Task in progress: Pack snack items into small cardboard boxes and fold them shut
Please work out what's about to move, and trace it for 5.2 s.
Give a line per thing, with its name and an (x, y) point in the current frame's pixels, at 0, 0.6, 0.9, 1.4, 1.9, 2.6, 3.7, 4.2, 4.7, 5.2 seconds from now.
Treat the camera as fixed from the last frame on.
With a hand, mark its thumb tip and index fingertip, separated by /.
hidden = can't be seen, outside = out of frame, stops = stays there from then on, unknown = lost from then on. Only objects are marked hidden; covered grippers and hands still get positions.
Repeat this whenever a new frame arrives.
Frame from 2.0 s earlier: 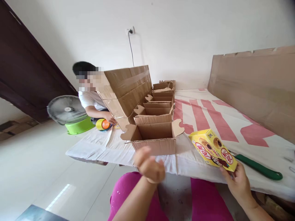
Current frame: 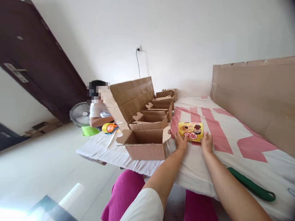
yellow snack box: (191, 131) (185, 156) (164, 167) (153, 162) stops
left hand: (186, 135)/(178, 130) (180, 174)/(174, 168) (149, 185)/(147, 177) (135, 164)/(136, 161) (141, 150)/(138, 137) (142, 150)/(135, 136) (142, 150)/(139, 137) (143, 149)/(135, 132) (145, 148)/(142, 140) (145, 148)/(142, 140)
right hand: (205, 132)/(201, 136) (190, 139)/(189, 143) (179, 165)/(168, 158) (164, 168)/(166, 159) (164, 160)/(166, 151) (141, 142)/(143, 141) (150, 123)/(149, 124) (151, 129)/(151, 131) (158, 129)/(154, 132) (147, 133)/(147, 133)

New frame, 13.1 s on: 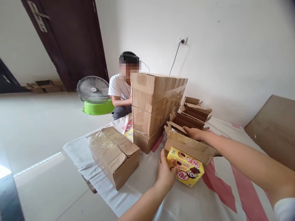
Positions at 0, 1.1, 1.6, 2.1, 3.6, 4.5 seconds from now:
yellow snack box: (185, 167) (192, 169) (179, 160) hidden (183, 162) (183, 162)
open cardboard box with notched flaps: (189, 147) (197, 150) (185, 144) hidden (188, 146) (188, 146)
taped small cardboard box: (114, 156) (114, 156) (114, 156) (114, 156) outside outside
left hand: (176, 167)/(163, 151) (187, 172)/(172, 151) unknown
right hand: (186, 142)/(181, 128) (242, 167)/(236, 153) (194, 172)/(194, 157) (196, 196)/(204, 182) outside outside

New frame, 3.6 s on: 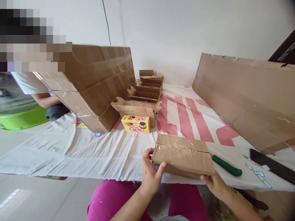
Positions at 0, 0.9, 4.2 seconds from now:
taped small cardboard box: (183, 157) (169, 155) (177, 156)
left hand: (162, 161)/(151, 149) (163, 165)/(159, 156) (157, 153)/(155, 149)
right hand: (202, 173)/(194, 161) (183, 147)/(168, 143) (213, 162)/(198, 149)

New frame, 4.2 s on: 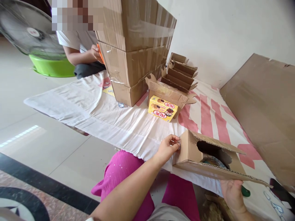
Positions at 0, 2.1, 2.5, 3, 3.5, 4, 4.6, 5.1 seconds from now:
small white and blue label: hidden (176, 151) (187, 203) (257, 189) (278, 209) hidden hidden hidden
left hand: (181, 145)/(179, 141) (174, 156)/(175, 155) (185, 202)/(183, 200) (190, 197)/(187, 195) (190, 206)/(191, 200) (192, 204)/(192, 191) (193, 170)/(203, 167) (189, 163)/(203, 163)
right hand: (241, 179)/(221, 158) (231, 172)/(218, 163) (197, 210)/(199, 198) (258, 190)/(253, 193) (286, 214)/outside (280, 197)/(252, 170) (223, 177)/(220, 167) (226, 171)/(232, 154)

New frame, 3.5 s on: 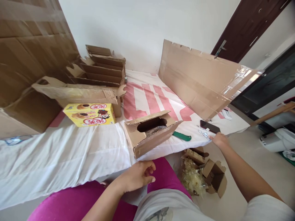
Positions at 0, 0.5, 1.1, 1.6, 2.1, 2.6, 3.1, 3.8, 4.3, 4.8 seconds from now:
left hand: (154, 179)/(155, 174) (150, 178)/(152, 167) (137, 153)/(141, 145) (134, 150)/(142, 142) (134, 148)/(142, 141) (135, 147)/(141, 141) (134, 149)/(141, 139) (136, 149)/(141, 138) (135, 152)/(140, 140) (137, 149)/(133, 138)
right hand: (210, 136)/(214, 135) (190, 130)/(180, 124) (166, 141)/(161, 135) (168, 135)/(169, 121) (167, 136)/(169, 124) (167, 135)/(169, 124) (167, 135)/(169, 124) (167, 135)/(170, 124) (167, 135)/(169, 125) (167, 141)/(169, 130)

